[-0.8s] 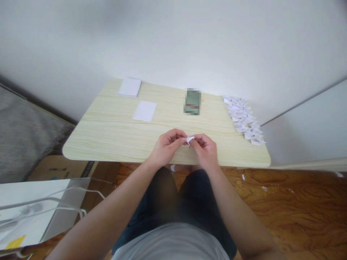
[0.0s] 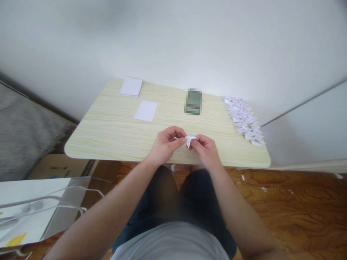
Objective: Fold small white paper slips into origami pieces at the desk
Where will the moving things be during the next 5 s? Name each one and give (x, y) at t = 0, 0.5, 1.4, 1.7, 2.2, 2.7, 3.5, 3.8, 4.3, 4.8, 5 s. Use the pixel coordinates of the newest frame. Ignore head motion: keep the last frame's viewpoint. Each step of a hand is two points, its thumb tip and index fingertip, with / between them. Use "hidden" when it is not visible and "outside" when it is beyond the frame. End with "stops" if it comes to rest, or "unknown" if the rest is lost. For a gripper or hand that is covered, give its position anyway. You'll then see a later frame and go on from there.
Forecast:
small white folded origami piece: (189, 140) (188, 142) (188, 147) (187, 145) (186, 140) (185, 137) (189, 142) (190, 144) (190, 144) (187, 142) (187, 139)
right hand: (190, 140)/(190, 146) (189, 143)/(188, 138) (190, 143)/(188, 148) (190, 141)/(188, 146) (189, 143)/(192, 138) (206, 138)/(211, 143) (209, 134)/(214, 144) (211, 132)/(217, 143) (206, 130)/(213, 140) (187, 142)/(188, 144) (187, 142)/(188, 142)

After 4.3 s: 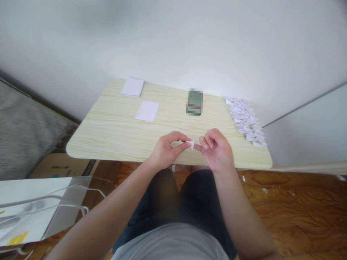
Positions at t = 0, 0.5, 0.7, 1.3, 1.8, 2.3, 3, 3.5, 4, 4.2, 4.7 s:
small white folded origami piece: (191, 144) (188, 142) (188, 140) (186, 139) (186, 137) (187, 137) (187, 137) (198, 107) (214, 39) (209, 38) (205, 40)
left hand: (191, 144)/(191, 141) (188, 140)/(189, 135) (186, 139)/(187, 138) (184, 139)/(186, 140) (183, 137)/(185, 140) (184, 137)/(187, 140) (183, 136)/(185, 138) (194, 107)/(198, 105) (205, 42)/(208, 37) (208, 41)/(209, 40) (204, 45)/(205, 39)
right hand: (208, 131)/(214, 141) (188, 143)/(189, 144) (188, 142)/(189, 143) (189, 139)/(188, 139) (189, 139)/(187, 140) (190, 137)/(187, 139) (193, 137)/(190, 138) (202, 106)/(198, 105) (215, 39)/(218, 38) (210, 43)/(212, 42) (212, 38)/(210, 38)

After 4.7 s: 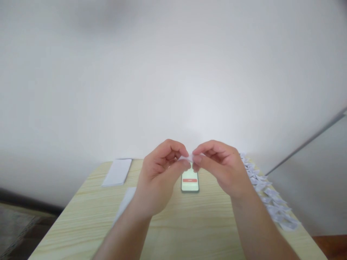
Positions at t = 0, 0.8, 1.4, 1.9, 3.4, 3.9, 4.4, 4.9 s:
small white folded origami piece: (188, 158) (193, 157) (196, 176) (197, 226) (293, 234) hidden hidden hidden
white paper slip: (125, 202) (125, 202) (125, 202) (125, 202) (137, 206) (137, 205) (142, 199) (172, 163)
left hand: (188, 160)/(187, 158) (189, 161)/(189, 161) (194, 172)/(192, 175) (194, 226)/(191, 220) (134, 222)/(134, 210) (131, 202)/(133, 189) (135, 199)/(133, 195) (163, 157)/(162, 147)
right hand: (196, 158)/(194, 154) (198, 159)/(197, 160) (203, 176)/(200, 180) (207, 238)/(206, 228) (299, 232)/(297, 227) (241, 221)/(237, 218) (156, 219)/(157, 219) (183, 160)/(185, 157)

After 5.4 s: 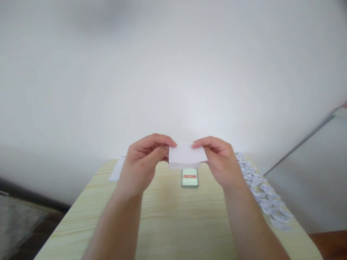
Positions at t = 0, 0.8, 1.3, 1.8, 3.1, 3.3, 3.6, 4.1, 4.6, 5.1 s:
white paper slip: (186, 155) (192, 139) (182, 158) (184, 142) (185, 148) (182, 153) (183, 155) (185, 161) (185, 162) (178, 165)
left hand: (168, 148)/(174, 146) (173, 154)/(178, 150) (177, 150)/(179, 150) (175, 144)/(175, 142) (179, 149)/(177, 141) (175, 147)/(177, 149) (179, 147)/(179, 150) (181, 150)/(179, 154) (187, 155)/(184, 162) (180, 149)/(173, 165)
right hand: (197, 148)/(193, 147) (200, 142)/(198, 146) (193, 151)/(189, 158) (196, 143)/(191, 141) (196, 147)/(189, 145) (195, 150)/(188, 148) (194, 149)/(188, 149) (191, 152)/(188, 157) (191, 151)/(188, 154) (190, 154)/(197, 165)

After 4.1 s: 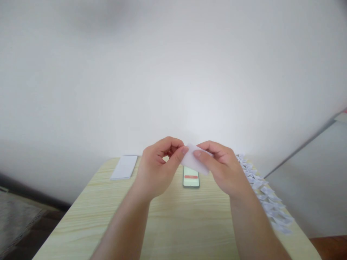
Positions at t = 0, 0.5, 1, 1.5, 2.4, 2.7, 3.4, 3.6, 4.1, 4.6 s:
white paper slip: (194, 158) (196, 158) (191, 158) (194, 151) (190, 157) (191, 156) (195, 161) (194, 160) (196, 148) (196, 158)
left hand: (187, 149)/(185, 153) (192, 154)/(189, 160) (187, 148)/(179, 163) (189, 151)/(178, 167) (184, 148)/(183, 157) (185, 147)/(182, 155) (181, 154)/(185, 158) (180, 152)/(186, 155) (194, 156)/(194, 155) (191, 157)/(192, 161)
right hand: (196, 151)/(193, 156) (197, 150)/(194, 153) (196, 153)/(202, 164) (199, 147)/(203, 159) (196, 151)/(201, 162) (194, 154)/(196, 159) (204, 157)/(197, 156) (207, 158)/(195, 156) (201, 152)/(203, 143) (198, 151)/(197, 150)

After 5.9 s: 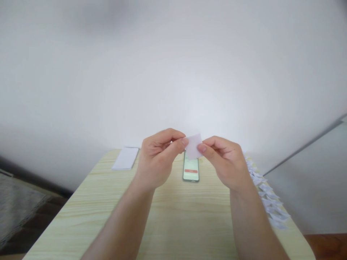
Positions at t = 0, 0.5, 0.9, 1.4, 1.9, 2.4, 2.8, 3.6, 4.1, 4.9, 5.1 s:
white paper slip: (194, 146) (200, 146) (202, 158) (202, 159) (201, 148) (198, 149) (201, 148) (207, 146) (206, 146) (188, 240) (188, 243)
left hand: (187, 140)/(188, 148) (195, 156)/(191, 162) (192, 155)/(194, 152) (195, 165)/(198, 157) (192, 153)/(191, 152) (191, 148)/(191, 158) (192, 149)/(193, 160) (196, 153)/(196, 160) (193, 152)/(197, 158) (170, 247)/(178, 240) outside/(182, 254)
right hand: (199, 146)/(196, 151) (209, 139)/(208, 145) (206, 147)/(208, 153) (203, 148)/(204, 151) (202, 162)/(203, 143) (196, 156)/(196, 158) (198, 152)/(204, 153) (202, 148)/(210, 150) (203, 148)/(211, 149) (192, 242)/(190, 244) (191, 254)/(190, 252)

